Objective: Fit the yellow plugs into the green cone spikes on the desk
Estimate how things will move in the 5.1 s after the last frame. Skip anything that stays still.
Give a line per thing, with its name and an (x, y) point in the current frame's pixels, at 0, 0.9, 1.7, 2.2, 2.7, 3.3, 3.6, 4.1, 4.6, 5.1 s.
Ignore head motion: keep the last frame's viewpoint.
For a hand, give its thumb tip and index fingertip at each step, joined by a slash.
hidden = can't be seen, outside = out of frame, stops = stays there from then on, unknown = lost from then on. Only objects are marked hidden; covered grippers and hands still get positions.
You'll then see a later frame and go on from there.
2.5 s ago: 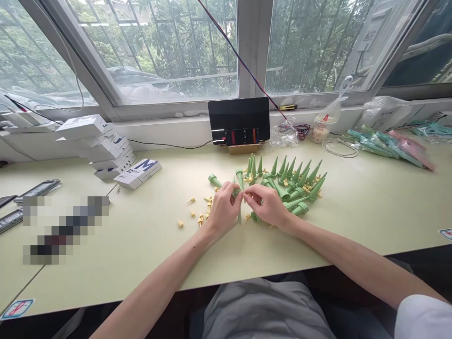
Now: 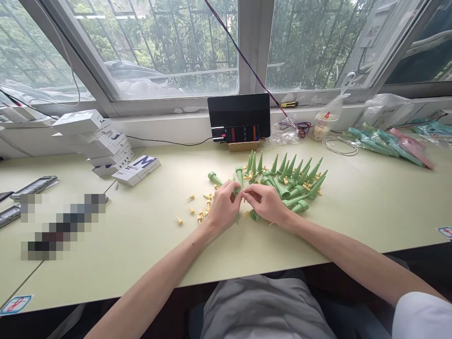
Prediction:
left hand: (242, 191)/(242, 192) (239, 183)/(236, 182) (241, 184)/(239, 183) stops
right hand: (244, 194)/(242, 198) (247, 190)/(245, 190) (250, 186)/(246, 188) (247, 188)/(244, 189) stops

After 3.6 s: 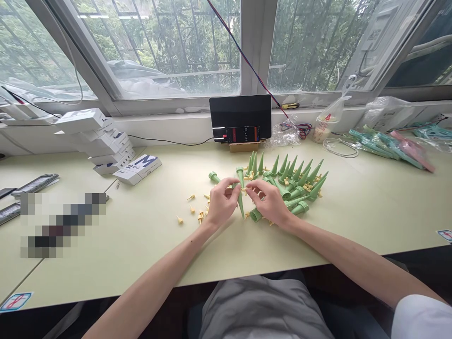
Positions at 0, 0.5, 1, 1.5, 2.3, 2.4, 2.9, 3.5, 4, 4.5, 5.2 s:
right hand: (247, 190)/(245, 190) (247, 190)/(245, 190) (247, 189)/(247, 193) (249, 190)/(246, 191) (248, 190)/(246, 193) (248, 190)/(246, 193) (246, 192)/(245, 197) (247, 189)/(251, 198) (247, 189)/(249, 196) (248, 190)/(246, 191) (247, 189)/(249, 195)

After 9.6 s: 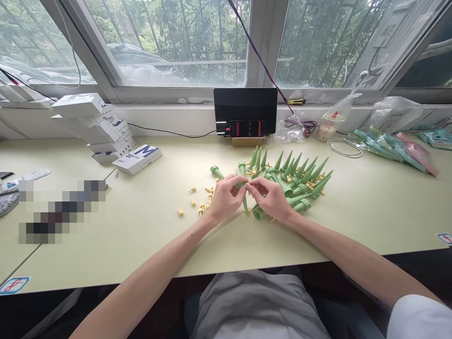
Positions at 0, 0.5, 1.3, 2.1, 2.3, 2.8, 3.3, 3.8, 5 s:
small yellow plug: (249, 210) (249, 210) (249, 210) (249, 210) (249, 210) hidden hidden hidden (239, 215)

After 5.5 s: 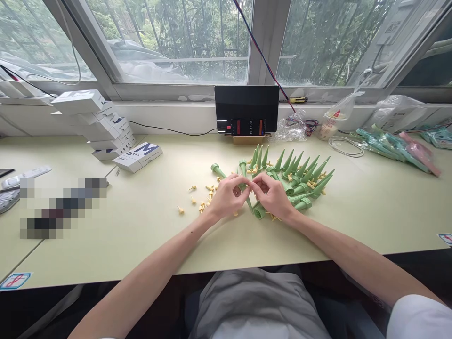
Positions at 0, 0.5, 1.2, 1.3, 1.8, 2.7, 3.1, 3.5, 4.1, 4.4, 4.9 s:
small yellow plug: (236, 215) (233, 216) (227, 221) (226, 222) (224, 223) (218, 231) (216, 236) (215, 241) (212, 249) (212, 254) (212, 262)

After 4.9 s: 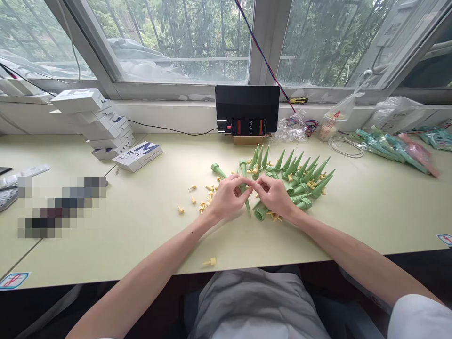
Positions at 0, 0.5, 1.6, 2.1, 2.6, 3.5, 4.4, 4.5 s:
green cone spike: (246, 199) (247, 198) (249, 179) (252, 178) (256, 179) (259, 188) stops
left hand: (252, 189)/(254, 186) (252, 188)/(255, 185) (246, 177)/(242, 173) (249, 180)/(246, 177) (253, 183)/(247, 178) (254, 184)/(251, 192) (254, 189)/(252, 195) (254, 189)/(251, 195)
right hand: (250, 182)/(255, 192) (251, 181)/(258, 193) (255, 180)/(255, 179) (258, 179)/(256, 179) (264, 173)/(261, 177) (264, 175)/(261, 182) (266, 187)/(258, 188) (266, 185)/(259, 187)

